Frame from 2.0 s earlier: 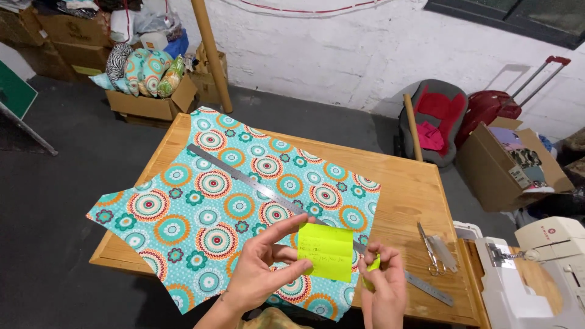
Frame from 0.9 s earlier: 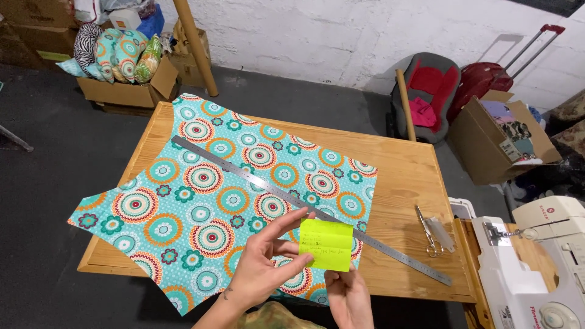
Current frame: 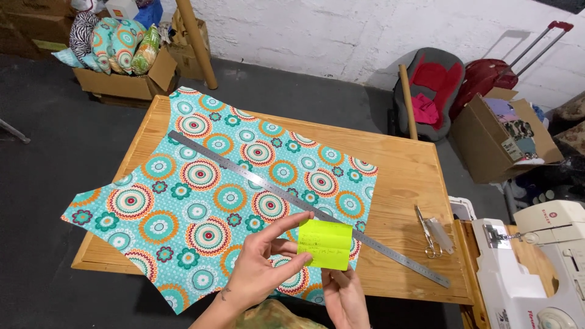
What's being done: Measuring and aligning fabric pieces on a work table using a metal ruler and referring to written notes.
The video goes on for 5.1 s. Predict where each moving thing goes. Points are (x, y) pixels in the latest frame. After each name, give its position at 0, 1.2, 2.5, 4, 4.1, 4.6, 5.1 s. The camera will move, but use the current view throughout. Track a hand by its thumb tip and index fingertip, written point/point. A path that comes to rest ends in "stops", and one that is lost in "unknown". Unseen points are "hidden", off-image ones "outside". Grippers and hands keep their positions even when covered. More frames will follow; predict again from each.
neon yellow sticky note: (324, 244) (318, 249) (349, 228) outside outside outside outside
left hand: (310, 256)/(310, 216) (305, 257)/(307, 217) (306, 252)/(307, 214) (470, 221)/(471, 196) (474, 221)/(472, 195) (486, 220)/(484, 194) (517, 227)/(509, 197)
right hand: (329, 266)/(331, 251) (334, 259)/(329, 249) (332, 266)/(328, 253) outside outside outside outside/(578, 292)

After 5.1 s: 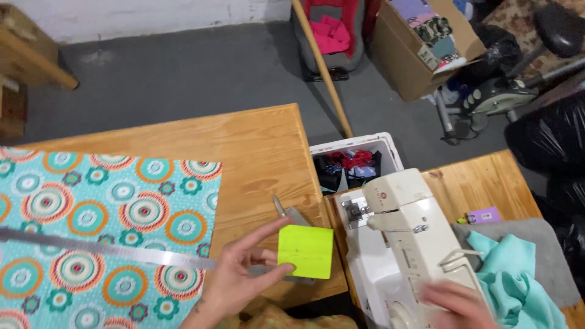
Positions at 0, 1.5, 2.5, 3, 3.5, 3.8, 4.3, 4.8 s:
neon yellow sticky note: (305, 251) (333, 263) outside stops
long metal ruler: (137, 254) (137, 254) (104, 262) (154, 247) (169, 256) (171, 258) (182, 249) (189, 252)
turquoise patterned fabric piece: (87, 242) (87, 242) outside (24, 268) (62, 250) (69, 248) stops
left hand: (291, 266)/(287, 217) (244, 304)/(251, 272) (175, 286)/(163, 260) (172, 278)/(169, 243) (191, 266)/(187, 227) (190, 270)/(188, 229) unknown
right hand: (432, 296)/(420, 278) (349, 249)/(364, 241) (233, 281)/(237, 280) outside outside outside outside (303, 270)/(313, 263)

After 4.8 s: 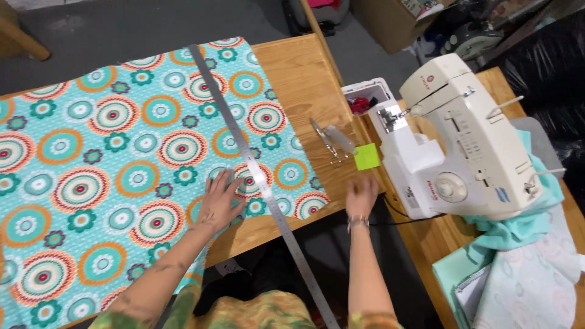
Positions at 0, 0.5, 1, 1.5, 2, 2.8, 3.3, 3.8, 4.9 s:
neon yellow sticky note: (367, 156) (370, 171) (295, 218) (210, 227) (231, 212) (219, 220) (210, 217) (222, 220) (225, 217)
left hand: (248, 204)/(243, 179) (262, 217)/(260, 197) (279, 224)/(277, 225) (213, 213)/(214, 202) (223, 229)/(228, 199) (214, 236)/(221, 209) (209, 234)/(212, 207) (216, 238)/(222, 212) (213, 242)/(226, 214)
right hand: (352, 181)/(359, 175) (378, 164)/(376, 161) (325, 177)/(284, 187) (231, 223)/(238, 201) (251, 216)/(259, 209) (241, 218)/(250, 212) (232, 224)/(235, 208) (233, 225)/(235, 217) (235, 223)/(238, 214)

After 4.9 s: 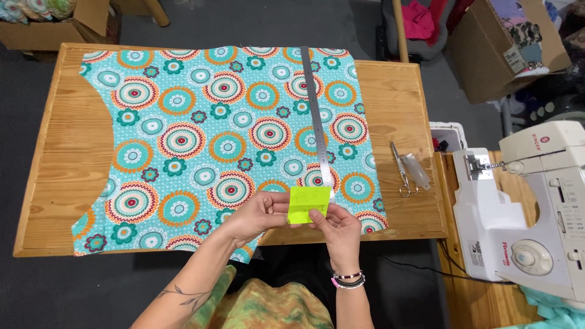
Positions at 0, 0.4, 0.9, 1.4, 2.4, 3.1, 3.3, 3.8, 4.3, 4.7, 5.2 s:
neon yellow sticky note: (309, 204) (312, 199) (321, 194) (332, 195) (329, 200) (325, 200) (325, 201) (327, 202) (328, 204) (327, 203) (321, 202)
left hand: (294, 221)/(309, 202) (311, 217)/(315, 198) (319, 212)/(322, 197) (324, 212)/(333, 200) (323, 213)/(329, 203) (310, 217)/(325, 203) (306, 220)/(325, 203) (318, 219)/(327, 205) (312, 224)/(328, 205) (319, 218)/(328, 205) (311, 216)/(323, 202)
right hand: (311, 213)/(314, 206) (315, 211)/(318, 206) (323, 202)/(325, 198) (333, 201)/(336, 199) (329, 207)/(333, 204) (325, 207)/(329, 203) (325, 207)/(330, 203) (326, 209)/(331, 206) (327, 210)/(332, 206) (325, 211)/(330, 207) (321, 208)/(327, 204)

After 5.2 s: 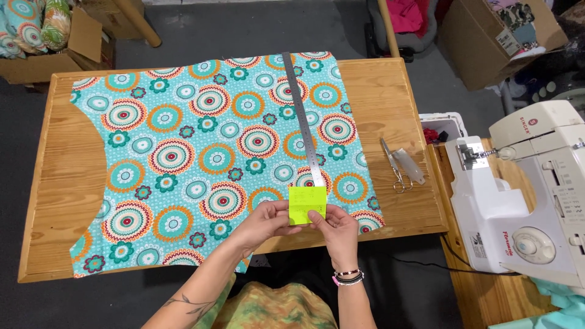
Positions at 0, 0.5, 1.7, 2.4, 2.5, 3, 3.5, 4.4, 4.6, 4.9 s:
neon yellow sticky note: (307, 205) (304, 200) (245, 186) (219, 168) (216, 164) (181, 153) hidden (219, 162) (239, 162) (293, 191)
left hand: (296, 220)/(309, 205) (291, 221)/(308, 206) (288, 216)/(302, 203) (282, 212)/(300, 204) (282, 211)/(299, 204) (284, 211)/(296, 200) (281, 204)/(287, 189) (291, 221)/(293, 206) (294, 219)/(292, 214) (291, 217)/(290, 210)
right hand: (308, 211)/(314, 206) (308, 211)/(314, 206) (302, 208)/(309, 203) (300, 208)/(304, 203) (300, 208)/(304, 203) (297, 206)/(301, 200) (301, 203)/(307, 195) (296, 206)/(298, 209) (306, 204)/(304, 207) (296, 222)/(310, 190)

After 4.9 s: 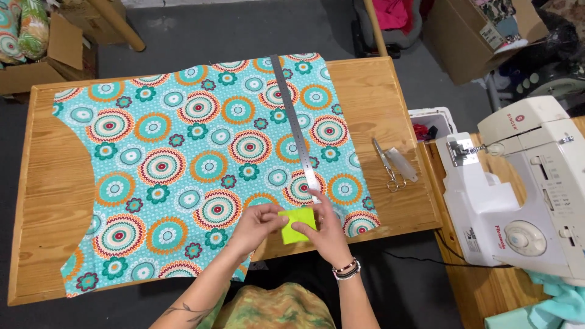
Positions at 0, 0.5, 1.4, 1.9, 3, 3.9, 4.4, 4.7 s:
neon yellow sticky note: (297, 225) (419, 189) (476, 181) (360, 164) stops
long metal ruler: (310, 176) (310, 176) (310, 176) (304, 170) (345, 147) (321, 145) (317, 151) (317, 151)
left hand: (288, 223)/(287, 216) (289, 222)/(291, 217) (290, 234)/(291, 231) (261, 231)/(240, 199) (260, 232)/(226, 198) stops
right hand: (293, 228)/(306, 194) (407, 194)/(410, 193) (465, 184)/(478, 184) (304, 215)/(317, 206) (372, 195)/(372, 198) (333, 186)/(342, 180) (330, 194)/(339, 185) (330, 195)/(339, 188)

